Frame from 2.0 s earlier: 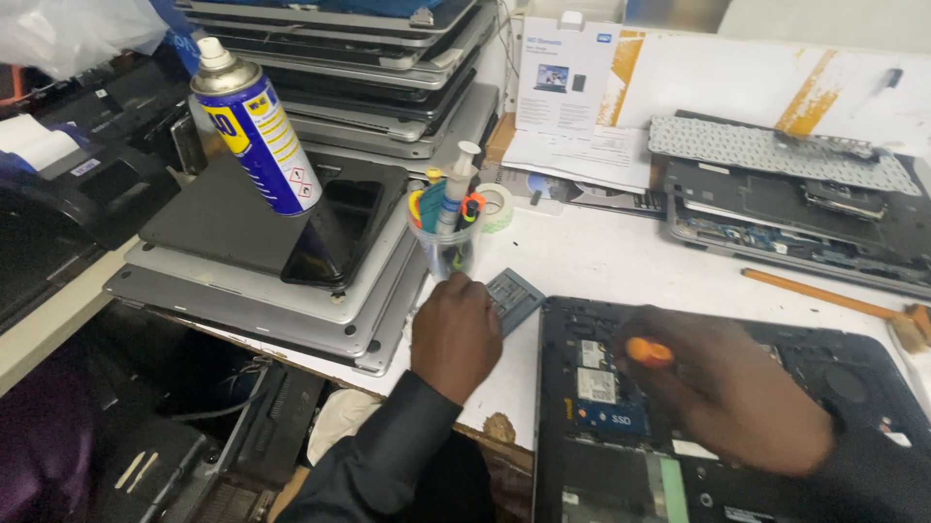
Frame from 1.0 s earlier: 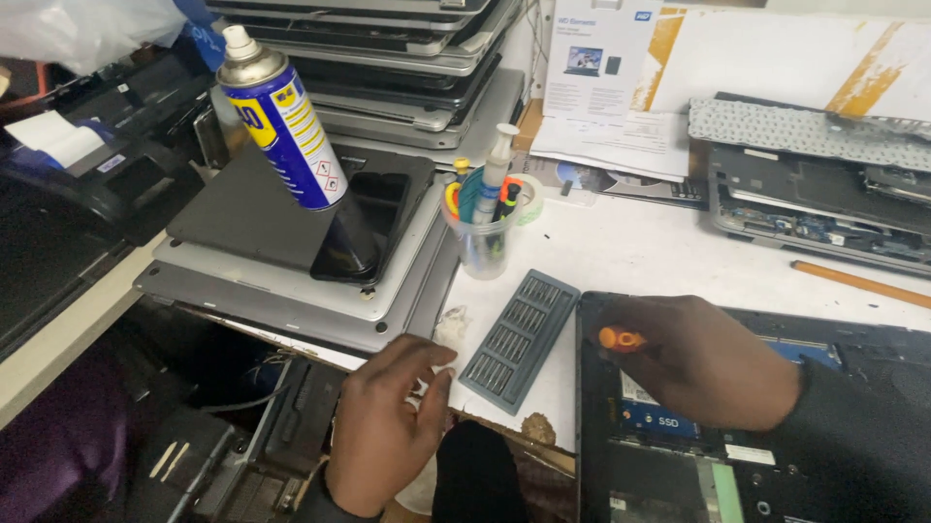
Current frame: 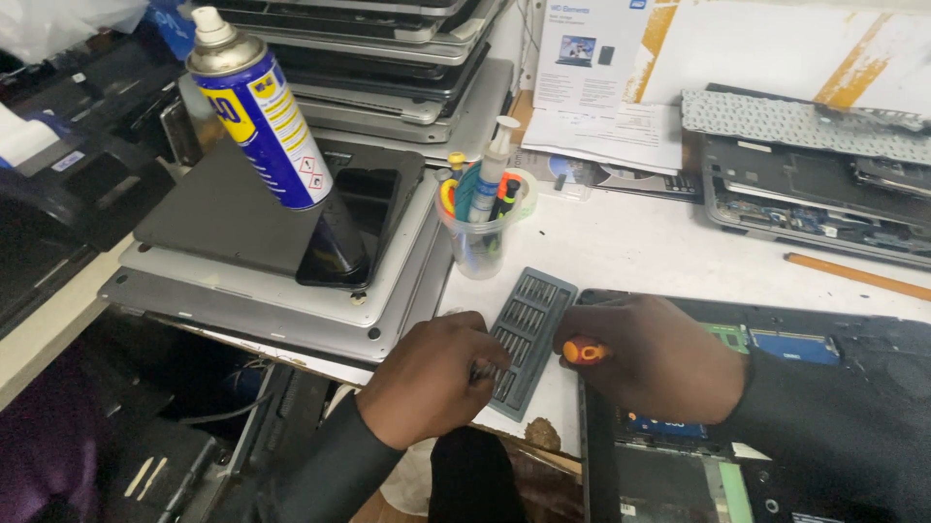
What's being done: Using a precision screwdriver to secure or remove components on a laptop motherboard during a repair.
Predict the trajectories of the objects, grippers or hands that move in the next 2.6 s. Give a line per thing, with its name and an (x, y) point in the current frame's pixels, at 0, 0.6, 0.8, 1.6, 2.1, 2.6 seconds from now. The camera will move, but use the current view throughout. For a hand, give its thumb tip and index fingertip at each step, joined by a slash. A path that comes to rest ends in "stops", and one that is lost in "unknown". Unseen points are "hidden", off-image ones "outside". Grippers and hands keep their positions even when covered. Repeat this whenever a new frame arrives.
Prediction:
orange and red screwdriver: (583, 352) (750, 379) (857, 416) outside outside outside
black laptop with exposed motherboard: (771, 443) (771, 443) (771, 443) (771, 443) (771, 443) (715, 428)
left hand: (484, 381)/(507, 371) (489, 387)/(495, 374) (493, 390)/(497, 374) (493, 382)/(509, 360) (494, 376)/(501, 363) (485, 348)/(503, 328)
right hand: (586, 365)/(552, 350) (739, 397)/(712, 385) (816, 422)/(798, 420) outside outside outside

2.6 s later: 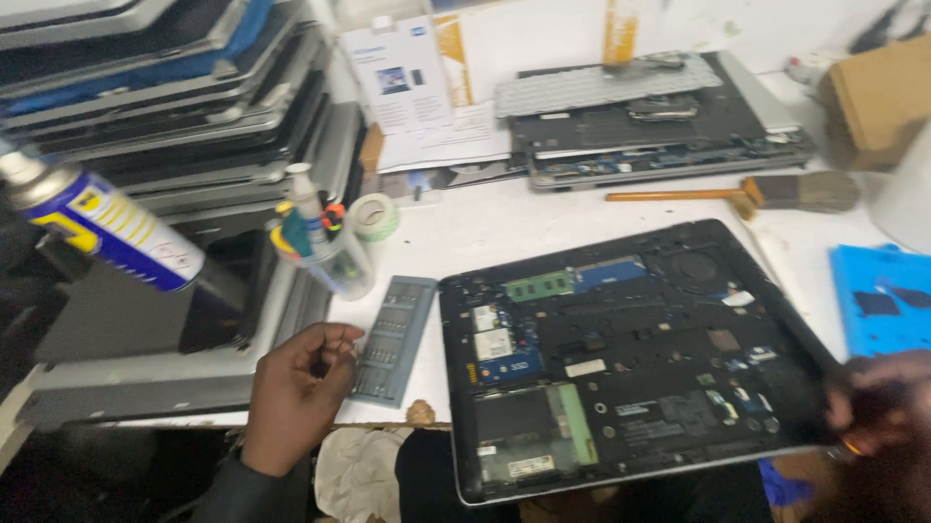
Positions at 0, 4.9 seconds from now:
orange and red screwdriver: (861, 442) outside
right hand: (861, 437)/(843, 408) outside/(922, 390)

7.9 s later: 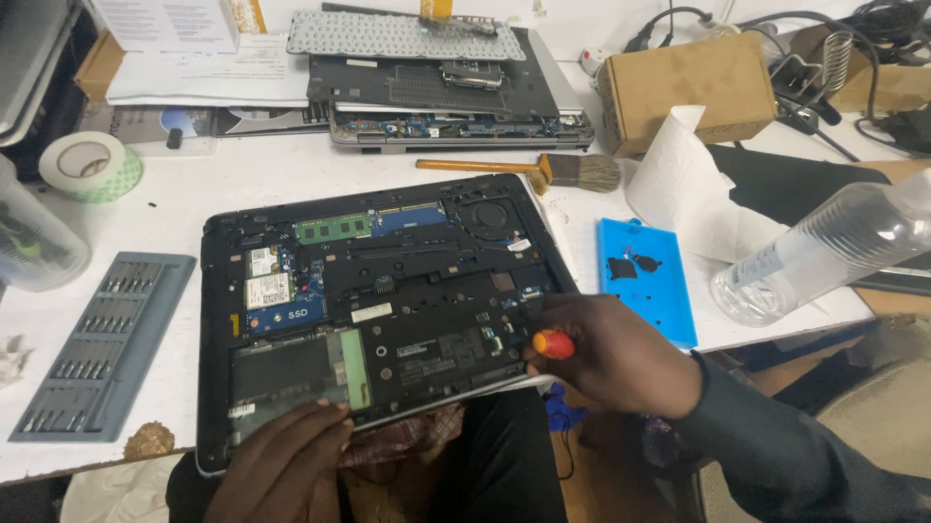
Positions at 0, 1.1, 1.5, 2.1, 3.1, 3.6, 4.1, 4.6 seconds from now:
orange and red screwdriver: (553, 344) (624, 296) (680, 303) (694, 336) (610, 316) (609, 318) (603, 326) (599, 326)
left hand: (342, 494)/(355, 423) (360, 409)/(362, 391) (531, 346)/(525, 341) (529, 354)/(525, 359) (516, 359)/(530, 355) (517, 355)/(529, 357) stops
right hand: (526, 364)/(542, 364) (584, 316)/(585, 315) (645, 291)/(634, 295) (661, 341)/(654, 301) (596, 330)/(580, 274) (599, 333)/(571, 284) (599, 337)/(563, 308) (593, 337)/(561, 307)

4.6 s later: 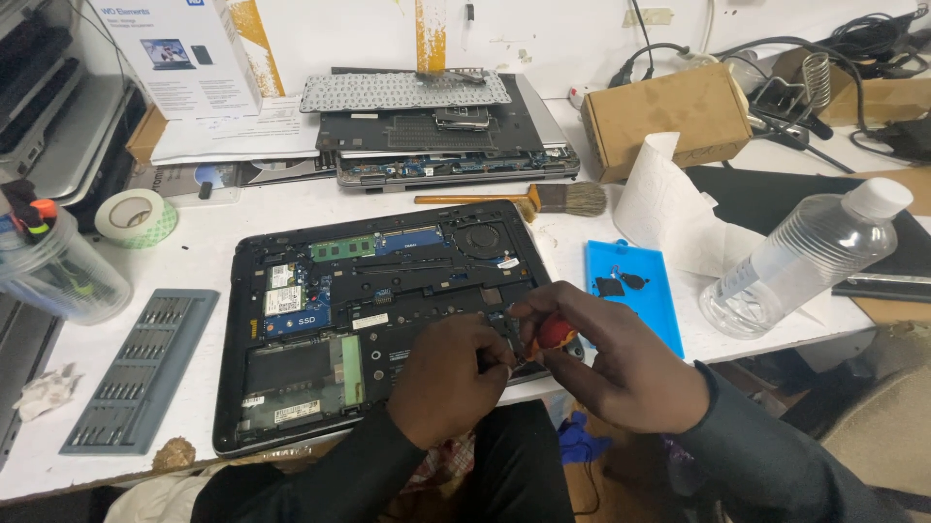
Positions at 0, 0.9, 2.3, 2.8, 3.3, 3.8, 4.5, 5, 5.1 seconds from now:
orange and red screwdriver: (551, 336) (570, 328) (607, 308) (574, 300) (538, 306) (517, 311) (523, 314) (525, 313) (514, 308)
left hand: (496, 365)/(504, 375) (502, 366)/(503, 373) (519, 363)/(522, 352) (490, 358)/(507, 341) (479, 372)/(504, 329) (480, 367)/(512, 318) (541, 341)/(532, 257) (543, 347)/(530, 265) (525, 340)/(518, 255)
right hand: (546, 346)/(517, 320) (556, 343)/(536, 305) (575, 324)/(587, 275) (551, 319)/(548, 271) (523, 322)/(509, 284) (522, 329)/(515, 281) (541, 319)/(525, 300) (514, 339)/(535, 305) (524, 326)/(528, 311)

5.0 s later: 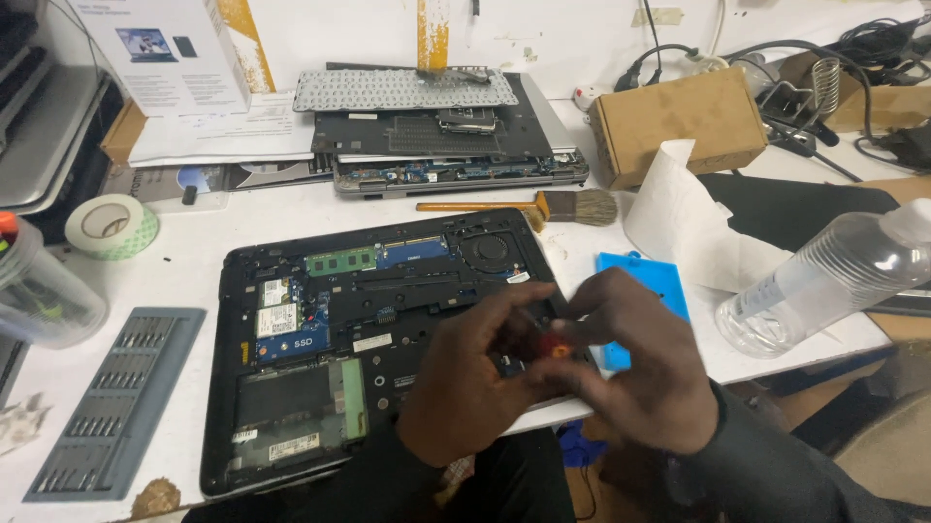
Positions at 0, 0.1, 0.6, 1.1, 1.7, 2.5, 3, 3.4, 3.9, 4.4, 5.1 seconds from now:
orange and red screwdriver: (550, 347) (538, 341) (558, 339) (549, 353) (563, 348) (666, 315) (662, 313) (659, 314) (648, 322) (643, 326) (643, 312)
left hand: (566, 380)/(551, 290) (545, 372)/(536, 277) (566, 377)/(555, 280) (543, 382)/(537, 278) (519, 391)/(545, 345) (590, 412)/(601, 320) (594, 409)/(597, 320) (591, 409)/(601, 324) (587, 409)/(596, 331) (594, 379)/(602, 298) (641, 359)/(635, 268)
right hand: (538, 377)/(560, 337) (550, 362)/(552, 345) (529, 377)/(565, 340) (567, 368)/(563, 356) (561, 366)/(581, 337) (655, 330)/(679, 295) (641, 325)/(685, 292) (634, 332)/(684, 301) (643, 346)/(657, 310) (622, 347)/(655, 319) (612, 329)/(646, 307)

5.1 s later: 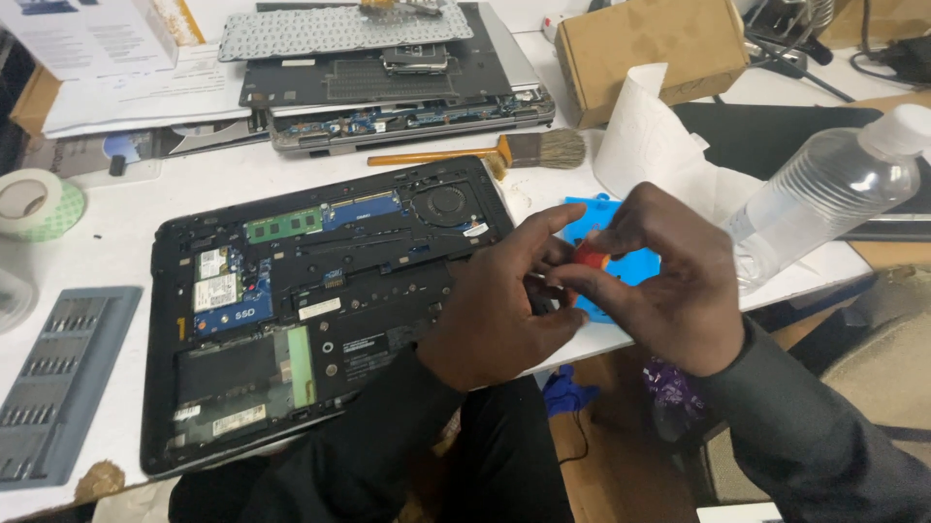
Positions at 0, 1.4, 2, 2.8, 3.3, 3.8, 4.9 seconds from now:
orange and red screwdriver: (586, 261) (601, 265) (605, 267) (587, 271) (594, 274) (711, 229) (656, 266)
left hand: (592, 313)/(583, 214) (596, 309)/(587, 205) (584, 311)/(574, 215) (542, 380)/(561, 309) (538, 381)/(558, 310) (495, 424)/(498, 357) (580, 325)/(565, 326)
right hand: (554, 282)/(590, 256) (567, 288)/(593, 252) (584, 278)/(629, 267) (565, 292)/(593, 259) (580, 296)/(608, 269) (711, 222)/(724, 184) (665, 273)/(666, 250)

